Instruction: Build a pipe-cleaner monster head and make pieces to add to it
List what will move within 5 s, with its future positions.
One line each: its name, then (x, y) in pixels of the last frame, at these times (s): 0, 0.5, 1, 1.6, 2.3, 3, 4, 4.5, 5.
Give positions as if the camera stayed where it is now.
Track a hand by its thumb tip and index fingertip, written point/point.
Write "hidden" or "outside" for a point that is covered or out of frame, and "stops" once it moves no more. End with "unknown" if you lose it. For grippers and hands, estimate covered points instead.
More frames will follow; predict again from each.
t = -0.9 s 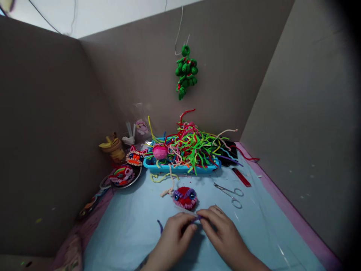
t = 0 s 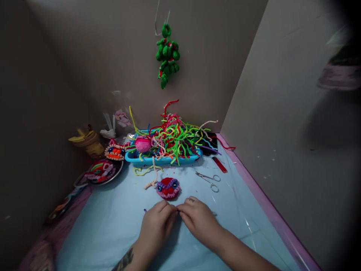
purple pipe cleaner: (177, 212) (178, 222) (178, 211) (179, 204) (177, 209) stops
translucent white stick: (186, 204) (197, 205) (179, 213) (172, 202) (172, 207) (172, 206) stops
left hand: (174, 212)/(177, 214) (175, 219)/(176, 226) (179, 215)/(180, 228) (177, 209)/(179, 207) (172, 207)/(174, 208) (172, 208)/(176, 208) (174, 205)/(175, 204) stops
right hand: (183, 211)/(177, 215) (181, 218)/(177, 224) (183, 211)/(173, 207) (185, 204)/(176, 202) (181, 212)/(176, 201) (182, 206)/(179, 213) (184, 208)/(180, 203) (184, 209)/(177, 208) (183, 210)/(179, 213)

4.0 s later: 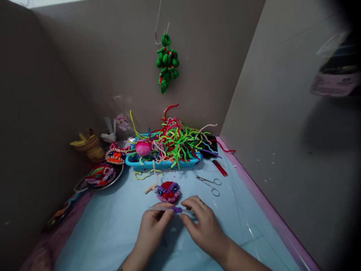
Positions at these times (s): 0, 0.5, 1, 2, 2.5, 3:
left hand: (174, 209)/(175, 209) (173, 211)/(175, 210) (173, 210)/(174, 210) (172, 212)/(174, 213) (172, 209)/(172, 217) (172, 208)/(172, 216)
right hand: (185, 213)/(181, 207) (185, 214)/(177, 213) (183, 215)/(179, 218) (179, 219)/(176, 214) (181, 218)/(174, 216) (181, 216)/(175, 210)

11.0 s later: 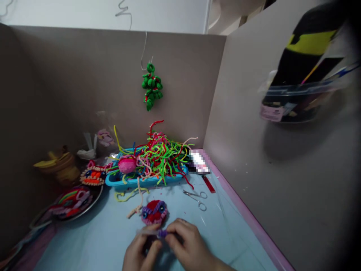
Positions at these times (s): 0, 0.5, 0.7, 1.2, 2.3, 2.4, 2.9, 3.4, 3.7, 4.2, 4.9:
purple pipe cleaner: (162, 235) (165, 229) (164, 229) (164, 235) (165, 227) (163, 227) (163, 231) (164, 234) (163, 235) (163, 236) (164, 232)
left hand: (158, 238)/(160, 229) (160, 232)/(161, 236) (160, 232)/(161, 234) (159, 231)/(159, 232) (160, 234)/(161, 236) (160, 235)/(161, 237) (160, 235)/(161, 234) (162, 233)/(162, 232) (161, 234)/(161, 232) (161, 235)/(160, 235) (165, 237)/(164, 234)
right hand: (168, 236)/(165, 240) (171, 229)/(170, 235) (170, 227)/(170, 235) (173, 233)/(170, 240) (172, 229)/(169, 234) (172, 228)/(168, 233) (173, 230)/(171, 239) (174, 232)/(171, 243) (173, 232)/(170, 244) (173, 233)/(169, 247) (175, 230)/(171, 240)

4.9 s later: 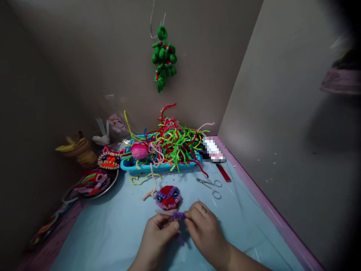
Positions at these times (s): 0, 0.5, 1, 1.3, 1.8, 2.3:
left hand: (180, 222)/(179, 217) (177, 219)/(175, 216) (172, 215)/(171, 216) (172, 218)/(172, 217) (169, 216)/(172, 216) (173, 218)/(174, 217)
right hand: (190, 215)/(186, 224) (190, 211)/(188, 222) (184, 220)/(178, 211) (182, 220)/(176, 218) (184, 214)/(183, 220) (185, 212)/(183, 218)

